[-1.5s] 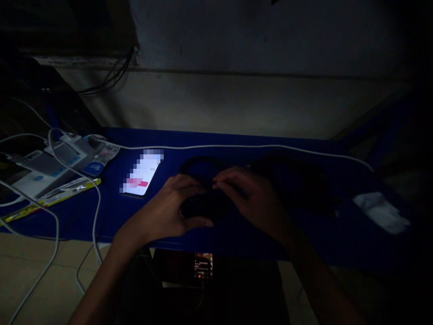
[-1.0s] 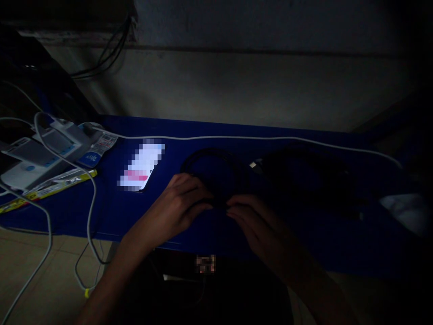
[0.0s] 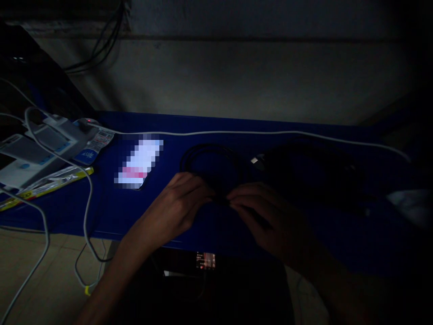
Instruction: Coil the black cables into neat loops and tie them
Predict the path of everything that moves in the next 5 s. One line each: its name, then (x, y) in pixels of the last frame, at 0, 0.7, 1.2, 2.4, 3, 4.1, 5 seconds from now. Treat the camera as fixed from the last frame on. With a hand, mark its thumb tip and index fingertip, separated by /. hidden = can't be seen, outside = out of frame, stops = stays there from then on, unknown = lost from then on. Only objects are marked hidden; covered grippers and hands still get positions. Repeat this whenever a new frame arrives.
coiled black cable: (212, 172) (213, 171) (212, 172) (213, 174) (225, 174) (304, 161) (309, 165)
left hand: (209, 199)/(217, 200) (207, 199)/(215, 198) (209, 201)/(215, 200) (213, 208)/(211, 204) (239, 229)/(233, 219) (343, 199)/(332, 188) (180, 201)/(180, 188)
right hand: (238, 206)/(227, 203) (224, 206)/(211, 207) (219, 201)/(213, 200) (228, 204)/(216, 206) (255, 223)/(238, 221) (349, 198)/(337, 188) (398, 214)/(424, 188)

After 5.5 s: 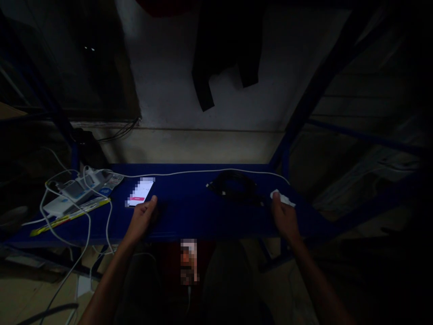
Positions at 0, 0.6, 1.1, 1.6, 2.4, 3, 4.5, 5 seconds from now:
coiled black cable: (235, 186) (235, 186) (235, 186) (235, 186) (232, 184) (215, 175) (187, 197) (185, 197)
left hand: (155, 197)/(147, 215) (159, 197)/(148, 215) (158, 198)/(149, 215) (158, 198)/(148, 215) (160, 200)/(149, 217) (158, 198)/(154, 214) (176, 174)/(177, 174) (173, 175)/(178, 175)
right hand: (273, 195)/(281, 214) (272, 195)/(281, 215) (267, 197)/(276, 216) (244, 200)/(245, 186) (241, 195)/(237, 192) (220, 196)/(215, 193) (177, 174)/(178, 173) (177, 176)/(177, 172)

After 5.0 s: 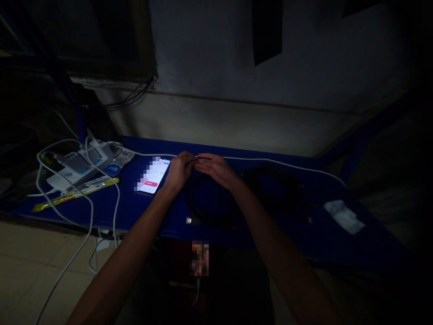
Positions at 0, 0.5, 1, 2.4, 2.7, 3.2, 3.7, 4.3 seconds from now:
coiled black cable: (209, 193) (214, 196) (210, 203) (210, 203) (210, 203) hidden hidden hidden
coiled black cable: (269, 189) (269, 189) (269, 189) (279, 162) (214, 187) (207, 196) (211, 192) (212, 194)
left hand: (194, 160)/(199, 161) (195, 161)/(197, 164) (186, 161)/(190, 166) (197, 157)/(199, 156) (197, 148)/(207, 155) (219, 190)/(223, 186) (227, 218)/(230, 206) (224, 218)/(228, 212)
right hand: (199, 161)/(198, 156) (200, 161)/(200, 157) (267, 201)/(268, 185) (279, 193)/(270, 182) (221, 209)/(209, 201) (218, 214)/(216, 209) (222, 208)/(225, 209) (234, 200)/(234, 204)

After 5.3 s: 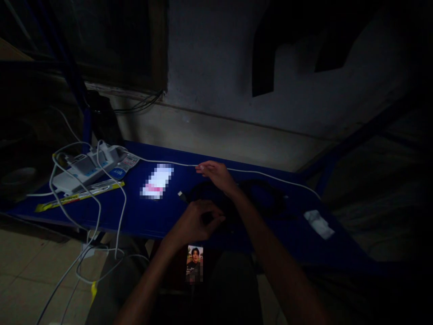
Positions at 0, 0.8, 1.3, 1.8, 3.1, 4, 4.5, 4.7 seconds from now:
coiled black cable: (209, 200) (217, 204) (217, 204) (217, 204) (217, 203) (216, 205) hidden hidden
coiled black cable: (262, 197) (262, 197) (263, 197) (265, 198) (269, 197) (302, 181) (223, 204) (216, 200)
left hand: (224, 220)/(224, 220) (224, 215)/(223, 218) (223, 216)/(222, 218) (223, 216)/(222, 218) (224, 215)/(223, 218) (223, 215)/(223, 218) (192, 177)/(205, 184) (206, 174)/(211, 181)
right hand: (199, 165)/(198, 167) (267, 213)/(261, 209) (274, 211)/(267, 206) (270, 214)/(265, 209) (275, 182)/(271, 177) (320, 167)/(316, 155) (221, 184)/(215, 179) (210, 186)/(206, 182)

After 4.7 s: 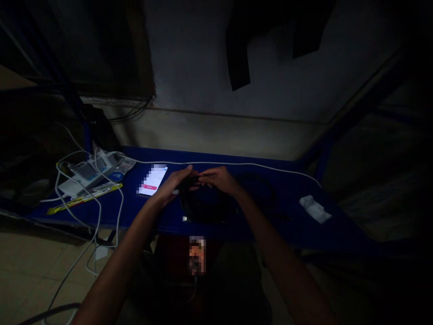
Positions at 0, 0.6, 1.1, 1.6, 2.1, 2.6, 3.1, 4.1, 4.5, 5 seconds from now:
left hand: (192, 169)/(199, 175) (210, 176)/(213, 177) (207, 174)/(207, 177) (206, 174)/(206, 176) (208, 177)/(207, 176) (210, 177)/(208, 173) (208, 175)/(205, 174) (208, 175)/(205, 177) (209, 175)/(206, 177) (207, 181)/(205, 177)
right hand: (199, 180)/(197, 177) (202, 178)/(208, 177) stops

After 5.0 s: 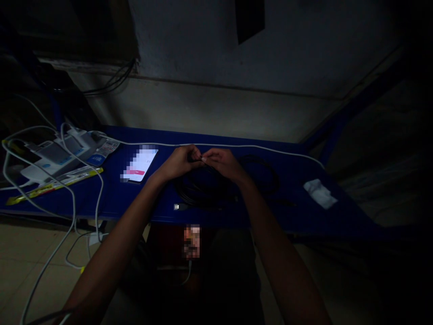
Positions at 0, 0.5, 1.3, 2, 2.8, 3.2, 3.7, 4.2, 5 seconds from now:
left hand: (203, 163)/(200, 159) (201, 161)/(201, 158) (202, 158)/(200, 157) (202, 159)/(203, 159) (200, 160)/(204, 157) (202, 162)/(206, 159) (205, 156)/(207, 149) (189, 142)/(192, 139) (183, 144)/(187, 143)
right hand: (201, 160)/(202, 159) (201, 159)/(202, 159) (201, 159)/(201, 158) (201, 158)/(202, 158) (201, 160)/(202, 159) (205, 152)/(208, 153) (203, 151)/(206, 149) (207, 146)/(207, 148) (264, 167)/(268, 157)

